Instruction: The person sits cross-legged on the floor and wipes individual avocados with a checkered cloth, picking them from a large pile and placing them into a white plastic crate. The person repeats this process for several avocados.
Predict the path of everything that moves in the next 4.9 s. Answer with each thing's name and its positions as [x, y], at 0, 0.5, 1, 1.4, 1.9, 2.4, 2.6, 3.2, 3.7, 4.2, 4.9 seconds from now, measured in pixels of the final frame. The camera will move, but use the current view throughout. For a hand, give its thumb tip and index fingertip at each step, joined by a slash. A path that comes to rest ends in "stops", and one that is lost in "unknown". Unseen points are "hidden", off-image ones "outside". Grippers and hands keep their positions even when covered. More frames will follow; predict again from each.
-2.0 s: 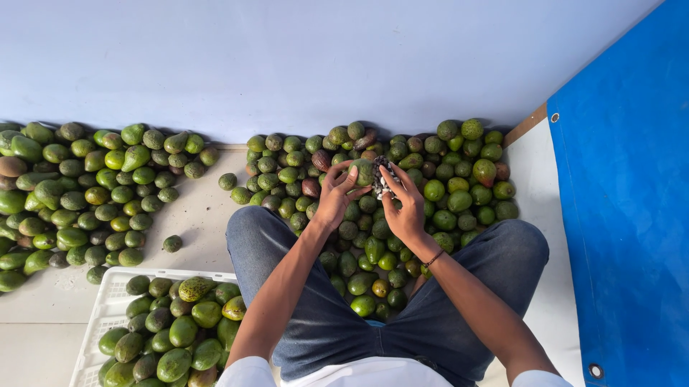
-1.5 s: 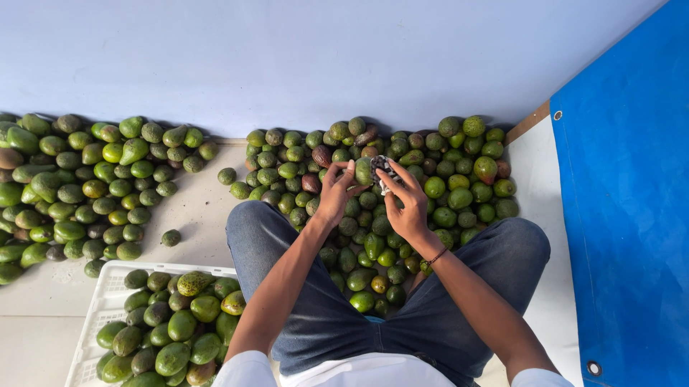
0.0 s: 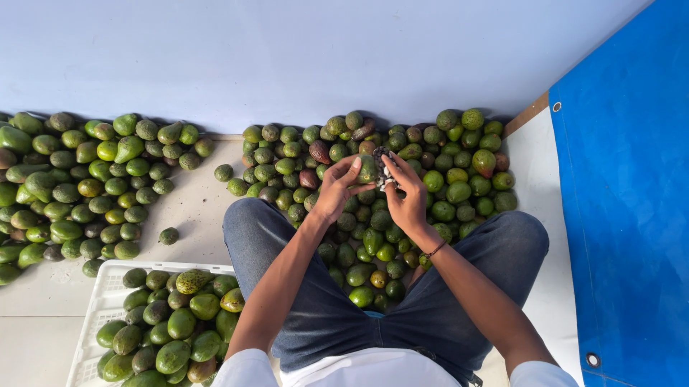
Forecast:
left hand: [359, 157]/[367, 157] [360, 158]/[369, 161] [359, 160]/[369, 162] [352, 156]/[361, 161] [348, 156]/[365, 161] [353, 159]/[351, 167] [351, 157]/[356, 162] [347, 157]/[363, 152] [360, 163]/[367, 156] [362, 164]/[370, 161] [366, 170]/[369, 165]
right hand: [390, 180]/[381, 156] [391, 182]/[372, 167] [386, 186]/[363, 181] [389, 185]/[367, 179] [387, 185]/[369, 182] [382, 191]/[361, 185] [391, 180]/[376, 164] [383, 188]/[363, 183] [398, 176]/[379, 171] [394, 180]/[375, 177] [393, 181]/[383, 167]

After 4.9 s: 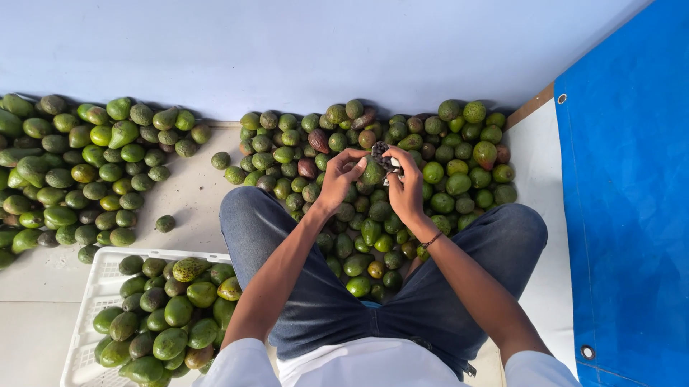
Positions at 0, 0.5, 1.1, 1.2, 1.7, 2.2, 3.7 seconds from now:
black-and-white checkered cloth: [384, 160] [386, 160] [385, 159] [385, 168] [391, 161] [388, 169] [381, 182]
left hand: [365, 159]/[368, 154] [364, 157]/[369, 154] [353, 151]/[359, 150] [354, 150]/[358, 147] [371, 158]/[373, 153] [365, 156]/[370, 153] [371, 165]/[372, 147]

